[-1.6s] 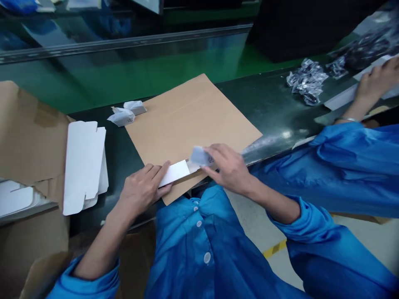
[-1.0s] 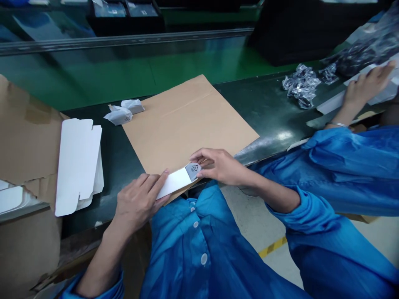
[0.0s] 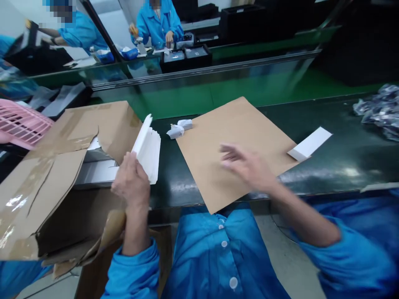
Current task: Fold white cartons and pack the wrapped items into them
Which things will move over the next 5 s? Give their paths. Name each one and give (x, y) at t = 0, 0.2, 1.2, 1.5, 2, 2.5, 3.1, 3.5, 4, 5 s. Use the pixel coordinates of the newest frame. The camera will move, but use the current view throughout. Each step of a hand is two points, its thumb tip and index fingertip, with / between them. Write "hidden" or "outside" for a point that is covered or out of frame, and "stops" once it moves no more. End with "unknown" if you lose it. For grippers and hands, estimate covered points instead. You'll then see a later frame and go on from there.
white carton: (141, 143) (190, 159) (221, 193) (202, 171) (202, 199) (204, 197) (206, 199) (203, 203) (198, 181) (209, 190)
small plastic-wrapped item: (175, 131) (175, 131) (175, 131) (175, 131) (175, 131) (175, 131) (175, 131) (175, 131) (170, 140) (238, 187)
left hand: (148, 165)/(145, 153) (196, 192)/(188, 173) (194, 183)/(196, 179) (209, 187)/(180, 157) (213, 189)/(204, 174) (215, 192)/(188, 160) (217, 192)/(201, 159) (212, 185)/(201, 167) (180, 165)/(175, 161) (201, 197)/(203, 180)
right hand: (226, 156)/(223, 143) (195, 166)/(195, 165) (226, 196)/(216, 180) (216, 186)/(217, 163) (222, 151)/(217, 155) (205, 177)/(204, 174) (210, 176)/(207, 175) (208, 180)/(197, 175) (177, 138)/(176, 140) (242, 197)/(232, 185)

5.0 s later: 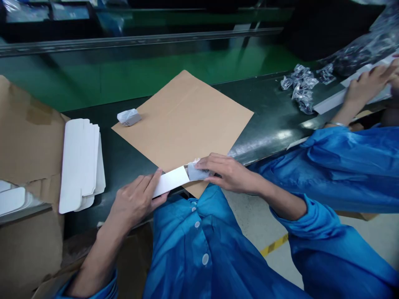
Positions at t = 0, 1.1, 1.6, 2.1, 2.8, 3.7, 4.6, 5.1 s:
white carton: (170, 181) (170, 186) (172, 175) (263, 115) (251, 111) stops
white carton: (76, 164) (76, 164) (76, 164) (62, 154) (155, 146) (168, 176) (160, 187) (160, 192)
left hand: (165, 190)/(164, 171) (166, 192)/(162, 173) (179, 186)/(170, 167) (78, 179)/(71, 169) (183, 197)/(165, 174) (135, 175)/(136, 161) (175, 178)/(162, 160) (176, 179)/(164, 167)
right hand: (203, 179)/(193, 170) (194, 174)/(190, 162) (191, 168)/(191, 168) (255, 96)/(264, 89) (153, 149)/(153, 147) (183, 173)/(170, 160) (185, 130)/(175, 127) (165, 146)/(172, 156)

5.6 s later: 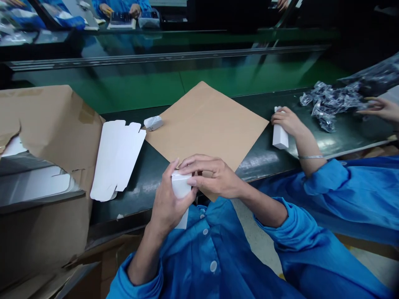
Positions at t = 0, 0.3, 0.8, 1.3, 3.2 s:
white carton: (181, 195) (177, 200) (174, 167) (199, 167) hidden
small plastic-wrapped item: (153, 123) (153, 123) (162, 113) (216, 140) hidden
left hand: (193, 185)/(177, 159) (188, 181)/(172, 161) (139, 153)/(141, 156) (195, 177)/(199, 159) (131, 151)/(127, 136)
right hand: (185, 181)/(176, 176) (178, 181)/(168, 175) (163, 118)/(161, 114) (220, 147)/(213, 135) unknown

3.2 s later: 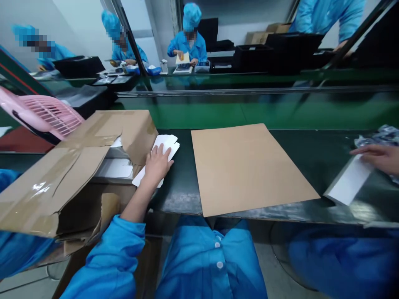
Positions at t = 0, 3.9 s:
left hand: (171, 159)/(171, 147) outside

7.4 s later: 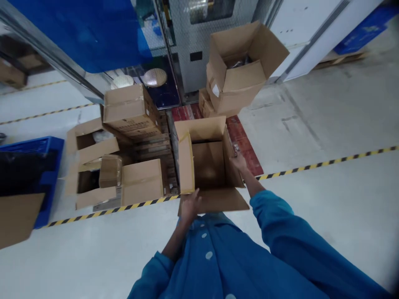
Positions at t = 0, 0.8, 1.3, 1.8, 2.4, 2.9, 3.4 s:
left hand: (198, 192)/(194, 186) (178, 189)/(176, 183) (189, 181)/(183, 169) (173, 184)/(174, 170) (184, 192)/(185, 184) (171, 183)/(166, 173) (187, 215)/(184, 211)
right hand: (231, 156)/(234, 154) (249, 169)/(253, 168) (232, 160)/(236, 157) (222, 143)/(225, 133) (201, 167)/(203, 164) (201, 174)/(203, 168) (225, 165)/(228, 158)

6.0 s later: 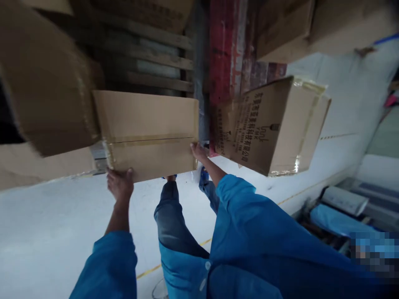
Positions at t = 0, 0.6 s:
left hand: (132, 170)/(106, 169) (145, 168)/(127, 170)
right hand: (190, 148)/(193, 146) (204, 174)/(202, 171)

